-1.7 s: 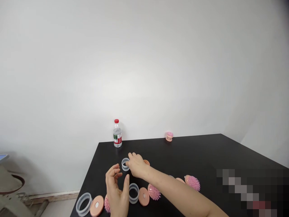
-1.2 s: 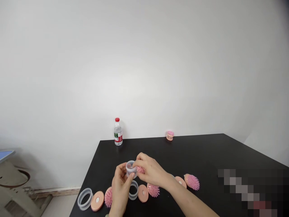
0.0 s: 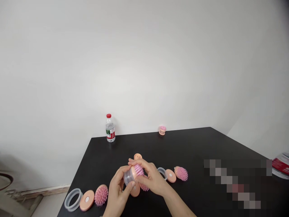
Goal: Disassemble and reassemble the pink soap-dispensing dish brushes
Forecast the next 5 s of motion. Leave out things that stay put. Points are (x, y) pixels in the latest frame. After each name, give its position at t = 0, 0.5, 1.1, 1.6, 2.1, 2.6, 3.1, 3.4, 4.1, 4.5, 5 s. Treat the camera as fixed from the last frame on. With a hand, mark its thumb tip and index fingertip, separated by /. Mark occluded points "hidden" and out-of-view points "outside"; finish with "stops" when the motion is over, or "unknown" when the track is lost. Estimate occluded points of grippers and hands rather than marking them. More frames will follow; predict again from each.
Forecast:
pink bristle brush head: (138, 171) (136, 171) (137, 171) (137, 171) (141, 171) (125, 178) (122, 178) (123, 178) (123, 180) stops
clear plastic brush reservoir: (129, 177) (127, 176) (129, 175) (130, 174) (135, 178) (120, 170) (129, 172) (133, 172) (131, 175) stops
peach round brush cap: (138, 157) (138, 157) (138, 157) (138, 157) (138, 157) (138, 157) (139, 159) (141, 162) (137, 170) (137, 172) (137, 174)
left hand: (134, 180)/(132, 168) (132, 176)/(131, 170) (134, 176)/(131, 169) (134, 177)/(130, 168) (137, 183)/(135, 172) (118, 168)/(118, 157) (127, 174)/(126, 164) (133, 176)/(129, 165) (136, 179)/(131, 167) (135, 179)/(132, 169) (135, 180)/(132, 169)
right hand: (137, 179)/(129, 164) (137, 187)/(132, 162) (138, 180)/(136, 154) (137, 183)/(132, 161) (137, 180)/(139, 171) (141, 159)/(137, 151) (139, 163)/(135, 159) (141, 168)/(143, 159) (136, 179)/(135, 165) (135, 185)/(132, 164) (135, 188)/(132, 169)

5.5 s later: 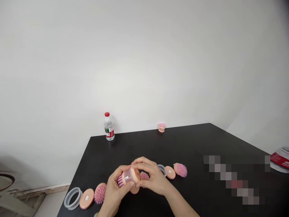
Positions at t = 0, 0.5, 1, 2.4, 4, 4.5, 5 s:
pink bristle brush head: (121, 180) (123, 179) (124, 185) (127, 186) (153, 126) stops
clear plastic brush reservoir: (128, 176) (130, 179) (132, 180) (133, 179) (153, 129) stops
peach round brush cap: (135, 175) (137, 179) (138, 176) (137, 172) (152, 131) (155, 131) (155, 131)
right hand: (133, 187)/(130, 168) (137, 180)/(134, 185) (132, 174)/(141, 178) (136, 177)/(133, 169) (152, 128)/(154, 126) (155, 127)/(156, 124) (173, 173)/(167, 162)

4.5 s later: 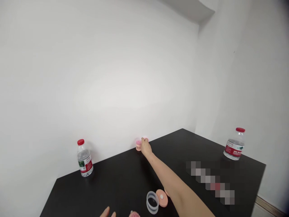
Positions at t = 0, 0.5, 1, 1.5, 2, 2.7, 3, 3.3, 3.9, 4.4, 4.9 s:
clear plastic brush reservoir: (153, 202) (153, 202) (153, 202) (161, 210) outside outside outside outside outside outside outside
peach round brush cap: (162, 198) (162, 198) (166, 198) (191, 213) outside outside outside outside outside outside outside
pink bristle brush head: (171, 191) (171, 191) (171, 191) (171, 191) (171, 191) (171, 191) (171, 191) (171, 191) (171, 191) (170, 190) outside
right hand: (138, 144)/(140, 141) (165, 200)/(157, 186) (167, 205)/(158, 190) outside/(185, 203) outside/(140, 211) outside outside outside outside/(157, 216) (168, 195)/(163, 184) outside

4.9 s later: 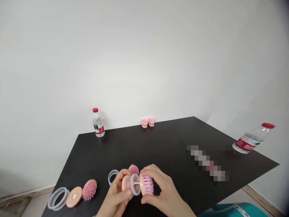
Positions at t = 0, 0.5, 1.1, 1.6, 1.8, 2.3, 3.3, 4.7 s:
clear plastic brush reservoir: (134, 184) (131, 188) (132, 193) (128, 185) (127, 184) (129, 187) (129, 184) (129, 184)
peach round brush cap: (126, 184) (126, 188) (127, 194) (124, 187) (123, 186) (125, 189) stops
pink bristle brush head: (147, 185) (143, 189) (145, 191) (139, 183) (138, 181) (137, 179) (138, 177) (138, 176)
left hand: (131, 191)/(130, 176) (133, 195)/(135, 179) (139, 207)/(138, 188) (134, 194)/(133, 177) (132, 189)/(133, 177) (129, 185)/(132, 176) (126, 190)/(131, 177) (129, 197)/(133, 176)
right hand: (139, 200)/(141, 182) (136, 204)/(136, 186) (133, 205)/(140, 187) (137, 206)/(135, 169) (136, 202)/(133, 167) (142, 208)/(130, 173) (140, 199)/(133, 166) (141, 199)/(135, 165)

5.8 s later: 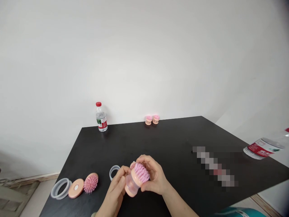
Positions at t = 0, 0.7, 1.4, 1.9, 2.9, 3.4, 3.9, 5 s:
clear plastic brush reservoir: (132, 183) (133, 183) (132, 180) (132, 179) (141, 125) stops
peach round brush cap: (131, 190) (130, 188) (128, 185) (128, 184) (141, 126) stops
pink bristle brush head: (140, 174) (141, 174) (139, 171) (139, 170) (141, 121) (140, 118) stops
pink bristle brush head: (133, 165) (133, 165) (133, 165) (133, 165) (133, 165) (133, 165) (133, 165) (138, 156)
left hand: (125, 174)/(133, 177) (130, 180)/(133, 175) (134, 189)/(130, 174) (135, 186)/(130, 172) unknown
right hand: (142, 197)/(138, 163) (142, 196)/(138, 162) (142, 190)/(138, 160) (139, 185)/(137, 160) (139, 122)/(140, 119) (140, 120)/(142, 117) (131, 152)/(129, 143) (136, 164)/(136, 154)

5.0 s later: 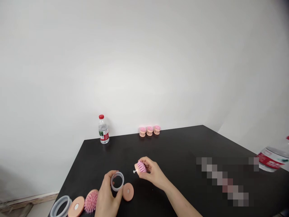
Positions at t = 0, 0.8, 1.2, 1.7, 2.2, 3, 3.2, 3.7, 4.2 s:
clear plastic brush reservoir: (117, 181) (125, 189) (125, 190) (125, 191) (123, 188) (124, 189) (125, 189) (125, 188) (120, 181)
pink bristle brush head: (140, 168) (133, 181) (133, 182) (134, 184) (130, 180) (132, 182) (133, 182) (132, 183) (112, 175)
left hand: (122, 181)/(117, 173) (131, 189)/(127, 180) (132, 190)/(128, 181) (134, 190)/(129, 182) (127, 189)/(125, 179) (128, 191)/(126, 179) (129, 190)/(127, 179) (128, 189)/(128, 179) (119, 177)/(111, 169)
right hand: (138, 177)/(138, 166) (129, 195)/(130, 174) (130, 198)/(129, 176) (129, 199)/(129, 177) (130, 199)/(130, 165) (132, 197)/(130, 166) (133, 194)/(129, 170) (132, 193)/(129, 170) (126, 213)/(121, 189)

